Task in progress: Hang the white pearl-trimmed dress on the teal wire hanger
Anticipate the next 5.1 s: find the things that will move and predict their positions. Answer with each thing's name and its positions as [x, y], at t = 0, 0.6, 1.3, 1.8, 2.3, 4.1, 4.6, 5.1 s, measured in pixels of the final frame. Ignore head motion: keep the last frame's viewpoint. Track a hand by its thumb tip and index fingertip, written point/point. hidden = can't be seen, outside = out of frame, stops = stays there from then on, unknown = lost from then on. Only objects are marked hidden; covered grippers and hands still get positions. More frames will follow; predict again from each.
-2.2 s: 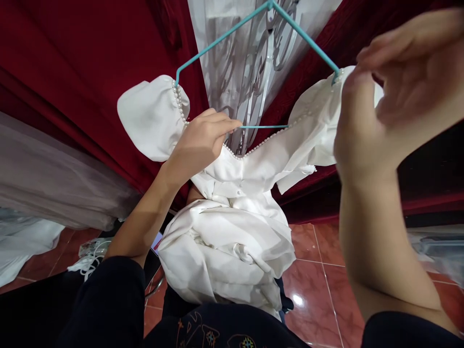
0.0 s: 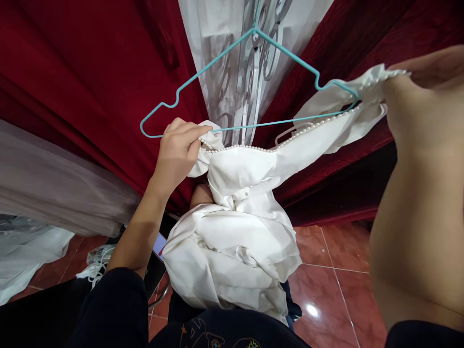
white pearl-trimmed dress: [239, 203] [236, 217] [234, 212] [236, 211] [237, 213] [235, 207] [231, 204] [232, 204]
teal wire hanger: [254, 82] [260, 82] [265, 85] [266, 84] [267, 82] [261, 84] [250, 83] [253, 83]
left hand: [196, 140]/[215, 133] [206, 141]/[221, 135] [154, 97]/[154, 85] [185, 108]/[174, 94] [207, 99]/[199, 87] [223, 141]/[245, 138] [219, 140]/[240, 138] [204, 126]/[217, 114]

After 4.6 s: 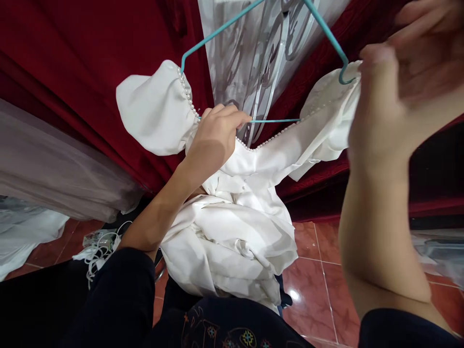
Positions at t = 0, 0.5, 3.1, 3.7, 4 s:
white pearl-trimmed dress: [236, 198] [236, 198] [238, 201] [238, 209] [234, 207]
teal wire hanger: [270, 60] [274, 60] [280, 60] [284, 58] [278, 60]
left hand: [226, 127]/[250, 127] [214, 109]/[229, 94] [195, 122]/[206, 120] [197, 123]/[208, 122] [194, 120]/[205, 116]
right hand: [378, 43]/[372, 47] [268, 133]/[257, 123] [411, 82]/[408, 61] [324, 117]/[311, 99] [308, 120]/[301, 113]

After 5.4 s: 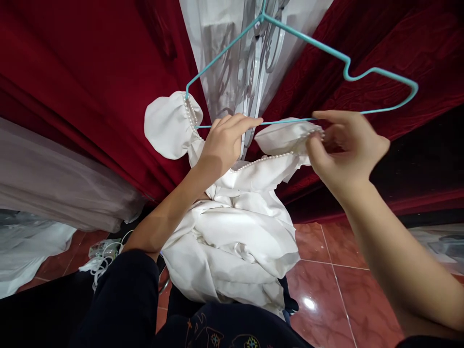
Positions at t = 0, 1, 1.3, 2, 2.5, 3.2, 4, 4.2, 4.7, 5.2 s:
teal wire hanger: [268, 75] [258, 75] [255, 74] [254, 73] [260, 74] [257, 73] [259, 71] [262, 72] [266, 77] [266, 74]
left hand: [233, 132]/[260, 126] [223, 135]/[252, 130] [223, 136]/[251, 132] [189, 103]/[183, 81] [156, 135]/[166, 130] [212, 131]/[221, 124] [210, 128]/[223, 116] [210, 129]/[226, 115] [186, 143]/[183, 134] [125, 75]/[128, 78]

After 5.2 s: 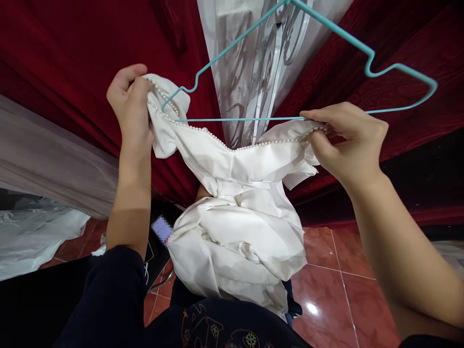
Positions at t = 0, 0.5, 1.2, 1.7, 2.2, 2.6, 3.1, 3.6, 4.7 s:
teal wire hanger: [284, 66] [282, 67] [285, 64] [282, 64] [274, 67] [268, 65] stops
left hand: [139, 70]/[141, 73] [133, 45]/[140, 47] [212, 62]/[227, 61] [246, 125]/[265, 123] [241, 128]/[260, 127] [241, 130]/[257, 126] [182, 104]/[189, 68] [178, 148]/[183, 153] [216, 129]/[236, 122]
right hand: [316, 133]/[296, 118] [314, 134]/[295, 120] [313, 135]/[296, 120] [365, 130]/[390, 100] [400, 51]/[431, 5] [264, 136]/[261, 121] [266, 133]/[259, 131] [261, 124]/[265, 133] unknown

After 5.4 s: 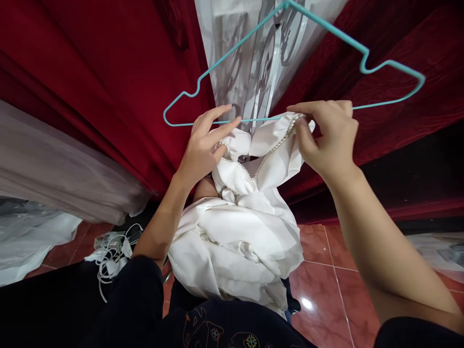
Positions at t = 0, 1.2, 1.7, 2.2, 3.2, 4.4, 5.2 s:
white pearl-trimmed dress: [239, 213] [241, 207] [240, 202] [237, 201] [244, 207] [240, 203] [240, 211]
teal wire hanger: [283, 68] [287, 65] [278, 67] [276, 65] [274, 70] [264, 63] [285, 64]
left hand: [219, 141]/[242, 128] [245, 127]/[261, 122] [232, 132]/[253, 127] [234, 132]/[255, 123] [186, 149]/[193, 148] [203, 123]/[219, 118] [191, 142]/[192, 138]

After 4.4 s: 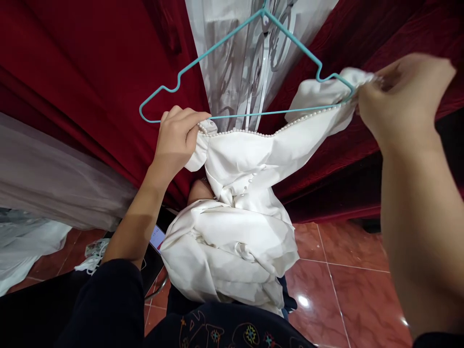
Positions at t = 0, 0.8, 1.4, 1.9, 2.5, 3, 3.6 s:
teal wire hanger: [255, 70] [275, 70] [278, 72] [279, 72] [272, 74] [275, 71] [276, 70]
left hand: [197, 126]/[213, 121] [186, 145]/[187, 141] [197, 58]/[183, 63] [184, 105]/[177, 109] [151, 95]/[159, 85] [203, 95]/[195, 77] [222, 105]/[234, 88]
right hand: [358, 95]/[357, 90] [295, 127]/[281, 124] [299, 130]/[283, 126] [297, 130]/[285, 126] [291, 133]/[278, 132] [289, 132]/[279, 130] [286, 134]/[275, 127]

